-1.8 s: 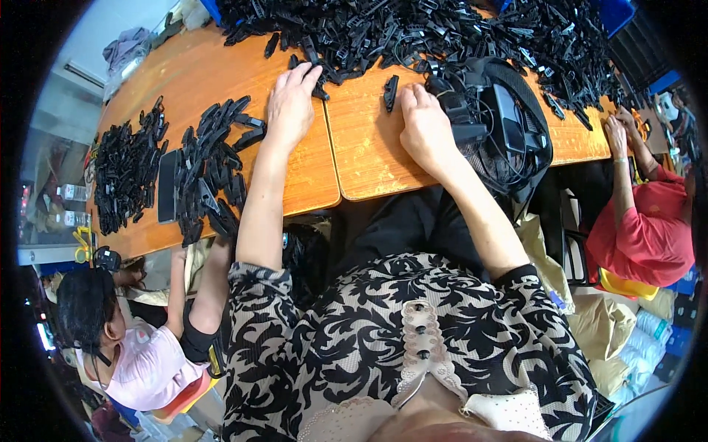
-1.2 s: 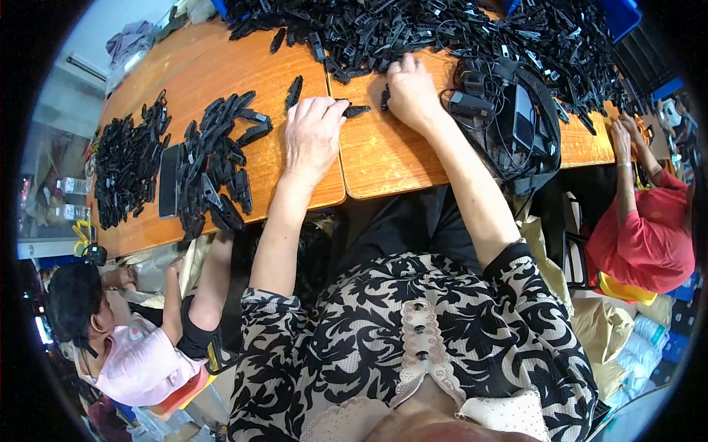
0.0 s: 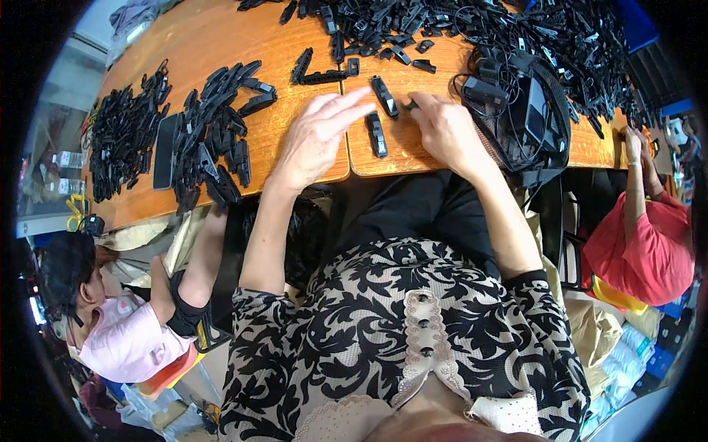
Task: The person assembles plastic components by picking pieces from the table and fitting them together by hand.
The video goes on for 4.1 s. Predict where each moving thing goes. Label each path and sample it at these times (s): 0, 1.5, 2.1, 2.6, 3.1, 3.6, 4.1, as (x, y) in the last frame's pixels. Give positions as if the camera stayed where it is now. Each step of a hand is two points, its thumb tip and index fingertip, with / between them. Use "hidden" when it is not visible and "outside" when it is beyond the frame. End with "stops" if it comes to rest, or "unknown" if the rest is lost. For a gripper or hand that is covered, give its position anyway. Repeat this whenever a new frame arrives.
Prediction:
black plastic clip: (384, 96) (384, 96) (374, 110) (362, 125) (366, 126) (356, 125) (253, 100)
black plastic clip: (376, 135) (314, 126) (270, 111) stops
small black plastic cap: hidden (398, 55) (410, 110) (389, 120) (393, 124) hidden hidden
left hand: (343, 126)/(369, 107) (298, 133)/(302, 110) (367, 120)/(380, 91) (355, 133)/(362, 108) (355, 134)/(361, 111) (355, 133)/(361, 109) (307, 79)/(312, 60)
right hand: (412, 113)/(417, 108) (412, 89)/(410, 70) (417, 119)/(418, 105) (400, 132)/(396, 118) (407, 139)/(399, 118) (378, 137)/(377, 124) (390, 66)/(401, 64)

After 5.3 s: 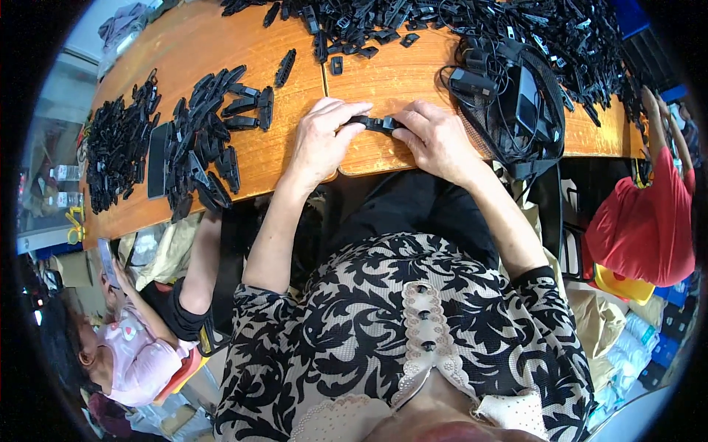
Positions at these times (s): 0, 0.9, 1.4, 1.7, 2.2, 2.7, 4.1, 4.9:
black plastic clip: (370, 123) (244, 118) (245, 121) hidden hidden hidden hidden hidden
black plastic clip: (285, 67) (285, 67) (285, 67) (285, 67) (285, 67) (320, 101) (299, 86) (299, 86)
black plastic clip: hidden hidden hidden hidden hidden (320, 48) (320, 48) (345, 98)
left hand: (357, 128)/(367, 107) (243, 126)/(236, 119) (209, 192)/(193, 180) (261, 85)/(237, 62) (270, 57)/(260, 55) (324, 99)/(322, 90) (283, 72)/(295, 46) (334, 108)/(336, 85)
right hand: (398, 134)/(399, 122) (386, 115)/(386, 107) (387, 123)/(383, 114) (380, 122)/(378, 115) (324, 71)/(334, 65) (366, 101)/(373, 91) (409, 53)/(408, 31) (391, 100)/(393, 90)

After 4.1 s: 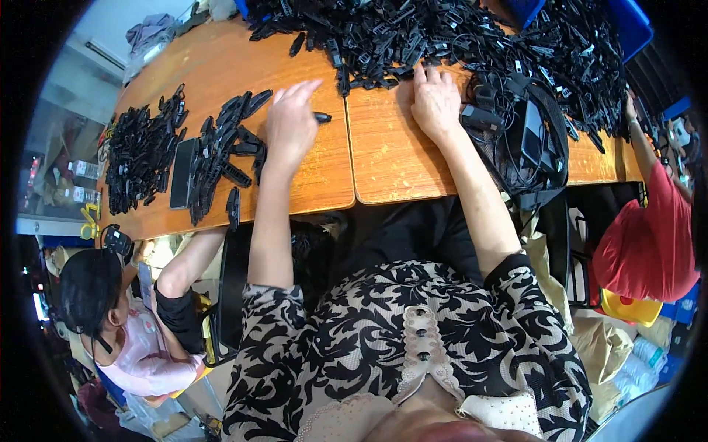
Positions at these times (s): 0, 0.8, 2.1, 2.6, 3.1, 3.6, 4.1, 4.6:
black plastic clip: (343, 80) (362, 131) (265, 123) (265, 123) (265, 123) (265, 123) hidden hidden
black plastic clip: hidden hidden hidden (359, 129) (354, 147) (321, 129) hidden hidden
small black plastic cap: hidden hidden hidden (394, 111) (410, 110) stops
small black plastic cap: hidden hidden hidden (331, 105) (331, 105) (329, 107) (361, 99) (365, 137)
left hand: (305, 103)/(317, 78) (352, 139)/(355, 118) (325, 68)/(328, 51) (343, 134)/(342, 113) (351, 155)/(355, 127) (309, 138)/(311, 117) (317, 41)/(307, 30) (337, 109)/(320, 83)
right hand: (421, 88)/(420, 66) (405, 133)/(407, 124) (420, 112)/(399, 102) (401, 111)/(407, 105) (387, 152)/(385, 140) (341, 116)/(329, 106) (359, 108)/(364, 99) (375, 146)/(373, 136)

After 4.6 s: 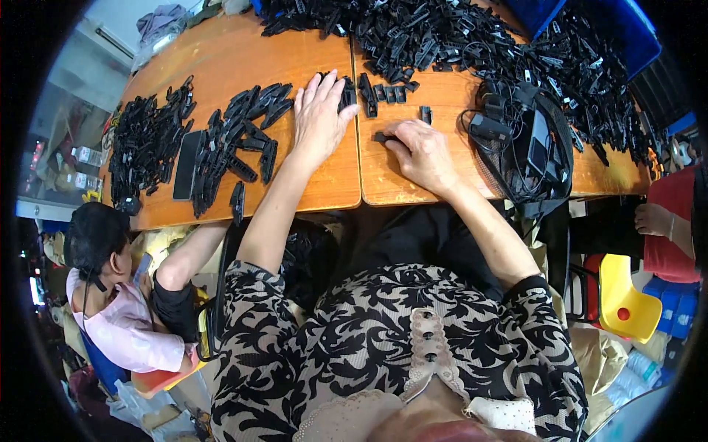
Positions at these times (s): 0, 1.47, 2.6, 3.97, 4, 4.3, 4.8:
black plastic clip: hidden (366, 159) (262, 165) stops
black plastic clip: hidden (340, 125) (384, 137) (334, 139) (327, 136) (293, 134) (293, 134)
black plastic clip: (348, 94) (352, 96) (352, 96) (352, 96) (352, 96) (357, 112) (366, 140)
small black plastic cap: (425, 114) (425, 114) (405, 145) hidden hidden hidden hidden
left hand: (355, 107)/(340, 80) (358, 164)/(363, 149) (358, 138)/(381, 123) (322, 146)/(326, 135) (309, 142)/(314, 130) (358, 103)/(357, 86) (353, 154)/(359, 130)
right hand: (389, 146)/(388, 136) (380, 168)/(378, 155) (410, 154)/(412, 142) (374, 131)/(387, 117) (371, 123)/(387, 109) (386, 125)/(396, 119) (421, 145)/(426, 138)

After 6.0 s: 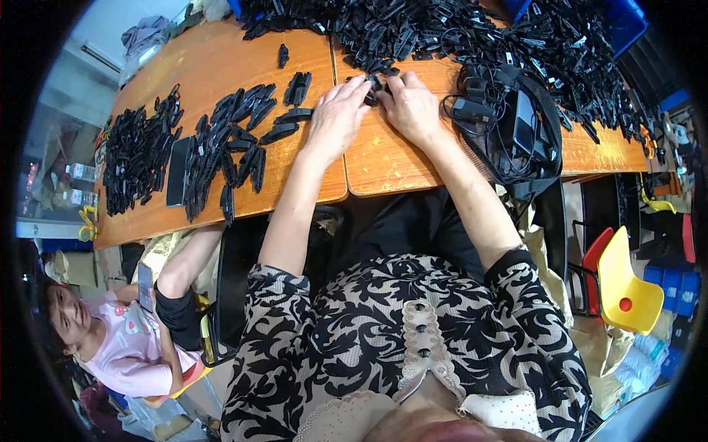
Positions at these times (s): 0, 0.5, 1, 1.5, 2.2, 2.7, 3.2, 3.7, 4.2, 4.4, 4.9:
black plastic clip: (371, 93) (348, 127) (345, 140) (343, 141) (269, 143) (269, 143) (269, 143) hidden hidden hidden hidden
black plastic clip: (303, 88) (303, 88) (303, 88) (303, 88) (306, 77) (357, 120) (355, 129) (292, 125) hidden hidden hidden
black plastic clip: (292, 88) (292, 88) (292, 88) (292, 88) (292, 88) (292, 88) (292, 88) (292, 88) (354, 121) stops
left hand: (363, 102)/(366, 83) (346, 137)/(347, 113) (347, 149)/(348, 123) (349, 148)/(348, 124) (312, 94)/(307, 88) (345, 131)/(348, 108) (350, 136)/(354, 116) (287, 119)/(285, 99) (333, 122)/(335, 115) (333, 122)/(339, 109) (333, 124)/(340, 108)
right hand: (380, 92)/(390, 86) (422, 123)/(422, 118) (372, 144)/(371, 132) (360, 147)/(361, 138) (389, 108)/(392, 102) (397, 124)/(401, 113) (376, 133)/(374, 120) (360, 89)/(366, 74) (367, 116)/(373, 116) (373, 109)/(380, 106) (367, 125)/(372, 121)

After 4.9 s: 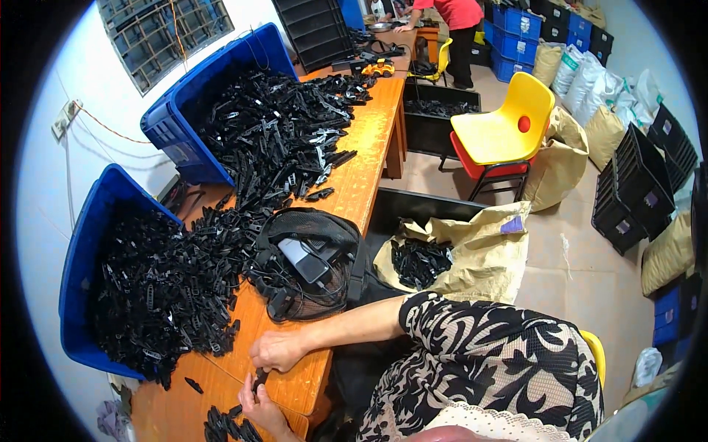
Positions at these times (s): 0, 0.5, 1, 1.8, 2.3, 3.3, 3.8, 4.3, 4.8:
black plastic clip: (260, 379) (241, 384) hidden hidden hidden hidden hidden hidden hidden
black plastic clip: (194, 385) (194, 385) (194, 381) (237, 365) (256, 377) (268, 370) (264, 375) (255, 396) (247, 414)
left hand: (260, 389)/(250, 378) (245, 396)/(234, 386) (198, 384)/(185, 380) (242, 380)/(232, 370) (258, 386)/(248, 382) (270, 376)/(259, 363) (270, 379)/(254, 366) (210, 356)/(196, 336) (239, 375)/(227, 360)
right hand: (270, 371)/(268, 366) (239, 355)/(236, 347) (245, 340)/(244, 334) (249, 346)/(247, 338) (254, 362)/(249, 354) (280, 358)/(273, 352) (274, 372)/(269, 364) (241, 328)/(241, 318) (240, 330)/(239, 321)

